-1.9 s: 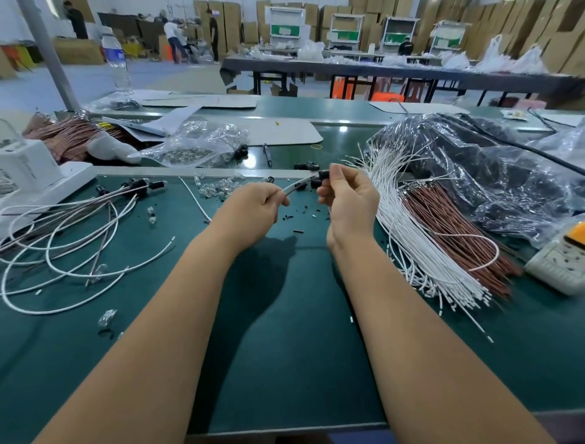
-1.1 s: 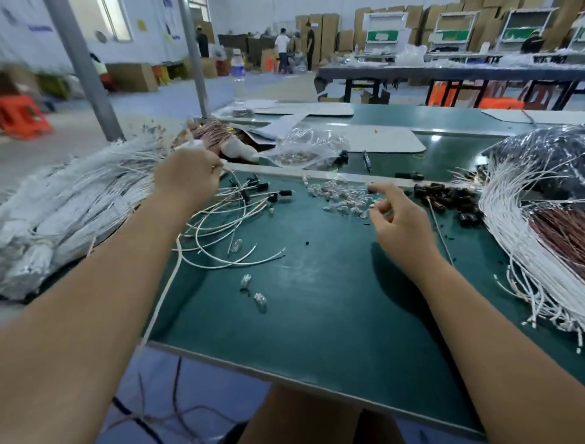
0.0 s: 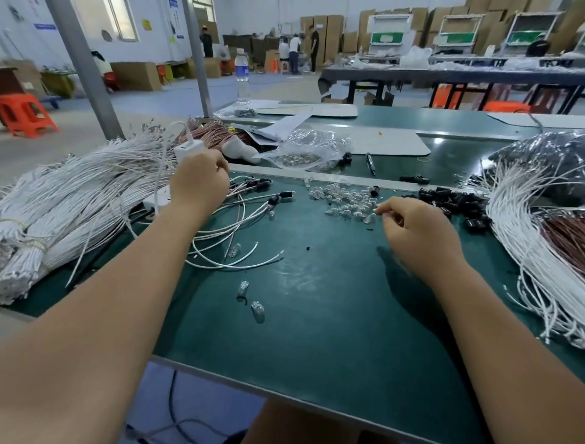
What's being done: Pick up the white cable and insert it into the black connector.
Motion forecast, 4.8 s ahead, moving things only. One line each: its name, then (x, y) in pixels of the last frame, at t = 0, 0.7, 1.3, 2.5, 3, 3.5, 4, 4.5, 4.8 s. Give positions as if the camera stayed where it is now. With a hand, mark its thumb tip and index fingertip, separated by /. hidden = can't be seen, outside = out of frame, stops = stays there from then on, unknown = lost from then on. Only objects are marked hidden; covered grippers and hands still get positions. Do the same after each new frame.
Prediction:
black connector with white and brown cables: (239, 188) (254, 185) (254, 185) hidden hidden hidden hidden hidden hidden
white cable: hidden (415, 163) (434, 263) (434, 263) (434, 263) (412, 252) (419, 242) (424, 218) (406, 243)
black connector: hidden hidden hidden (461, 203) (410, 205) (393, 200) (400, 200) (399, 198) (398, 192)
left hand: (212, 170)/(225, 174) (446, 244)/(447, 242) (401, 189)/(416, 196) (434, 239)/(440, 243) (402, 206)/(410, 211) (387, 200)/(392, 201) (392, 196)/(399, 206) (394, 196)/(398, 202) (392, 195)/(398, 194)
right hand: (390, 214)/(375, 215) (520, 231)/(523, 231) (392, 218)/(394, 223) (467, 201)/(473, 193) (420, 212)/(430, 217) (419, 254)/(429, 254) (422, 236)/(429, 237) (419, 195)/(416, 190) (423, 193)/(418, 195)

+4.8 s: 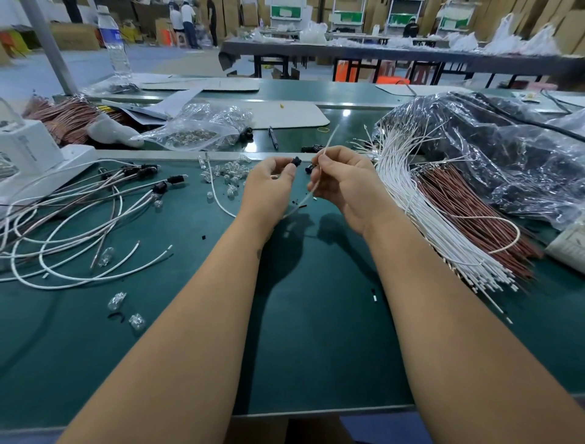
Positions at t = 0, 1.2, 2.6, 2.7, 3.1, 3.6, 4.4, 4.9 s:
white cable: (291, 212) (298, 252) (298, 267) (297, 267) (296, 266) (294, 273) (283, 250) (196, 205)
black connector: (296, 162) (286, 162) (298, 166) (298, 166) (305, 169) (295, 172) (302, 170) (307, 170)
left hand: (291, 165)/(297, 164) (281, 163)/(282, 155) (293, 173)/(294, 158) (294, 173)/(295, 159) (298, 169)/(295, 170) (288, 166)/(290, 171) (287, 163)/(299, 156) (255, 159)/(263, 146)
right hand: (318, 159)/(314, 162) (311, 168)/(309, 180) (305, 169)/(306, 178) (309, 167)/(304, 175) (310, 170)/(301, 160) (296, 172)/(296, 170) (302, 170)/(304, 168) (307, 171)/(307, 171)

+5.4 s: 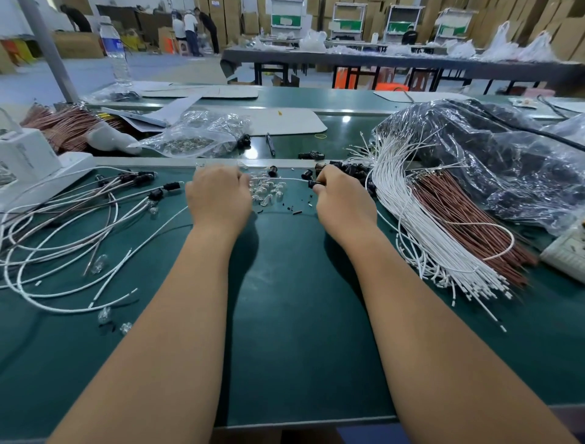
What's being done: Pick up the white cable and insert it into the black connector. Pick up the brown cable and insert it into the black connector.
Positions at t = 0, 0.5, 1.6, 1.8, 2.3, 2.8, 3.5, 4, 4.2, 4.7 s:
white cable: (181, 211) (159, 220) (155, 223) (156, 222) (159, 223) (160, 222) (158, 228) (165, 222) stops
black connector: (314, 184) (289, 186) (291, 183) (292, 182) (297, 178) (299, 179) (299, 182) (310, 187) (312, 189) (316, 194)
left hand: (243, 171)/(236, 184) (279, 182)/(287, 181) (281, 180)/(285, 182) (282, 180)/(286, 183) (284, 179)/(287, 181) (287, 180)/(289, 182) (292, 180)/(295, 183) (302, 185)/(301, 191) (305, 187)/(302, 195) (309, 192)/(305, 199)
right hand: (322, 183)/(320, 185) (293, 184)/(292, 188) (313, 171)/(307, 173) (313, 170)/(309, 172) (315, 168)/(310, 173) (314, 173)/(309, 175) (304, 181)/(304, 178) (418, 180)/(413, 175) (417, 199)/(422, 195) (439, 164)/(435, 164)

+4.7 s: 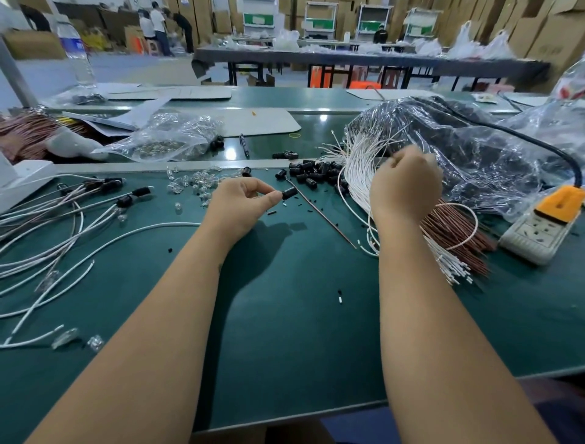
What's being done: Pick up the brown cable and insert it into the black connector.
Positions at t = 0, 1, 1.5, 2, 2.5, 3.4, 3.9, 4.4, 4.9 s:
white cable: (135, 231) (132, 232) (130, 232) (124, 228) (124, 227) (126, 225) (123, 225) (122, 230) (117, 235)
black connector: (289, 193) (276, 164) (278, 170) (274, 180) (274, 186) (274, 177) (280, 176) (271, 179) (270, 180)
brown cable: (439, 206) (355, 162) (346, 158) (358, 144) (361, 137) (338, 160) (312, 163) (283, 171) (248, 190)
left hand: (283, 191)/(279, 199) (266, 172)/(266, 176) (270, 175)/(269, 179) (264, 182)/(267, 186) (265, 189)/(266, 190) (261, 181)/(264, 182) (256, 189)/(256, 193) (262, 185)/(263, 199) (261, 186)/(262, 196)
right hand: (405, 160)/(401, 160) (326, 149)/(320, 151) (295, 161)/(287, 169) (318, 154)/(307, 161) (316, 154)/(306, 160) (279, 169)/(267, 178) (282, 167)/(276, 175) (274, 171)/(269, 178) (293, 165)/(291, 170)

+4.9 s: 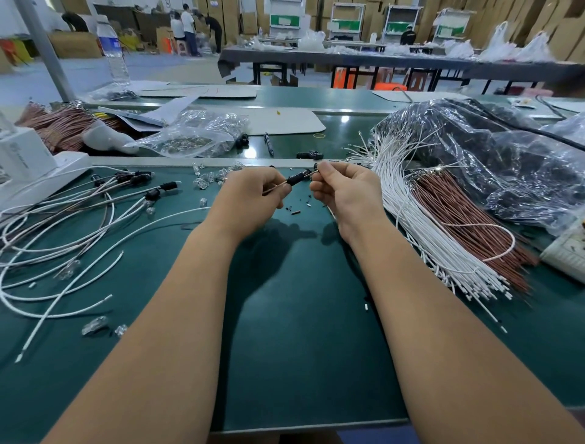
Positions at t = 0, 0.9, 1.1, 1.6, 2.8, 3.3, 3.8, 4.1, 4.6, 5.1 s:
white cable: (144, 227) (141, 232) (141, 233) (139, 227) (141, 232) (146, 236) (149, 231) (149, 234) (143, 243) (120, 251)
black connector: (295, 179) (292, 177) (292, 177) (290, 177) (296, 176) (306, 177) (306, 177) (304, 176) (301, 183) (229, 149)
brown cable: (272, 189) (266, 189) (264, 189) (261, 188) (204, 224) (211, 227) (213, 223) (213, 225) (199, 234) (168, 250)
left hand: (286, 185)/(286, 195) (283, 182)/(284, 191) (283, 184)/(285, 194) (278, 182)/(281, 189) (285, 182)/(287, 187) (296, 184)/(298, 194) (295, 182)/(292, 194) (292, 181)/(292, 195) (286, 191)/(293, 201) (229, 160)/(238, 172)
right hand: (319, 165)/(317, 170) (316, 172)/(311, 170) (315, 170)/(310, 168) (314, 173)/(312, 170) (316, 164)/(310, 167) (321, 166)/(317, 170) (314, 169)/(314, 177) (315, 170)/(314, 174) (304, 177)/(310, 181) (261, 212)/(251, 191)

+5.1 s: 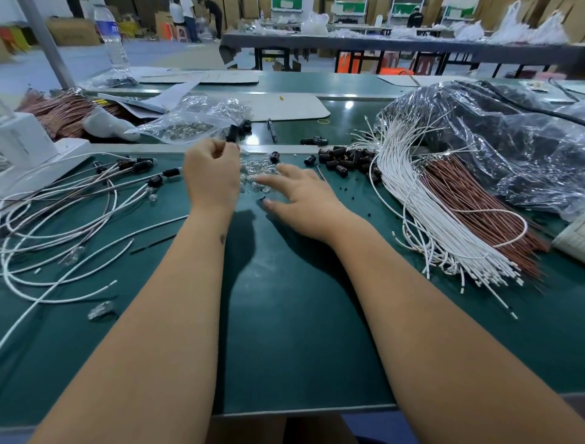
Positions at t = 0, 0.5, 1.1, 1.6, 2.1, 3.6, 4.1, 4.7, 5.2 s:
white cable: (123, 238) (129, 237) (135, 235) (136, 233) (136, 234) (132, 234) (161, 312) (53, 285) (27, 238)
black connector: (232, 134) (279, 159) (296, 172) (300, 175) (299, 180) (293, 160) (233, 126) (163, 160) (148, 167)
brown cable: (172, 237) (187, 230) (191, 227) (192, 226) (191, 227) (196, 225) hidden hidden hidden
small clear bulb: hidden (298, 169) (308, 164) (310, 170) (310, 176) (301, 157) hidden hidden hidden
left hand: (232, 145)/(241, 157) (274, 164)/(279, 175) (288, 176)/(292, 186) (290, 181)/(294, 188) (289, 183)/(295, 192) (285, 165)/(293, 175) (213, 120)/(228, 121) (158, 158)/(168, 147) (314, 183)/(328, 183)
right hand: (265, 198)/(255, 178) (293, 175)/(291, 168) (312, 157)/(308, 164) (310, 162)/(308, 169) (309, 170)/(308, 174) (303, 158)/(302, 157) (308, 149)/(323, 128) (343, 169)/(338, 158) (376, 154)/(370, 156)

